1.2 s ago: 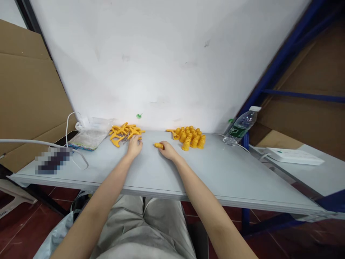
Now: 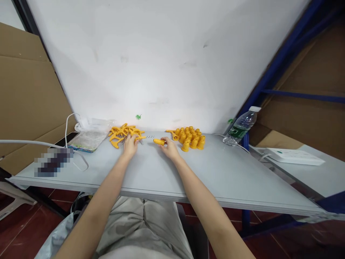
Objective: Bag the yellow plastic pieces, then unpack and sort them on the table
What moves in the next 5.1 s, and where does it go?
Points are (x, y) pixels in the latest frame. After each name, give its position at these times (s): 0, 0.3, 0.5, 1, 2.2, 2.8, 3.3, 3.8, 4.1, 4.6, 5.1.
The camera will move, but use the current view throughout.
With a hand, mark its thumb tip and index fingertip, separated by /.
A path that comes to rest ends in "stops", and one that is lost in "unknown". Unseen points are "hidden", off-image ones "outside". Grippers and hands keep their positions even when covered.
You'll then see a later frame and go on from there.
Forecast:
left hand: (136, 140)/(138, 136) (138, 144)/(141, 140) (136, 144)/(139, 140) (140, 143)/(143, 134) (142, 142)/(144, 137) stops
right hand: (159, 145)/(159, 140) (159, 145)/(160, 141) (160, 145)/(160, 141) (157, 146)/(155, 141) (159, 137)/(160, 142) (159, 138)/(158, 141) (157, 143)/(157, 136) (159, 135)/(157, 143) (160, 136)/(157, 138) (158, 140)/(157, 135) (158, 139)/(157, 138)

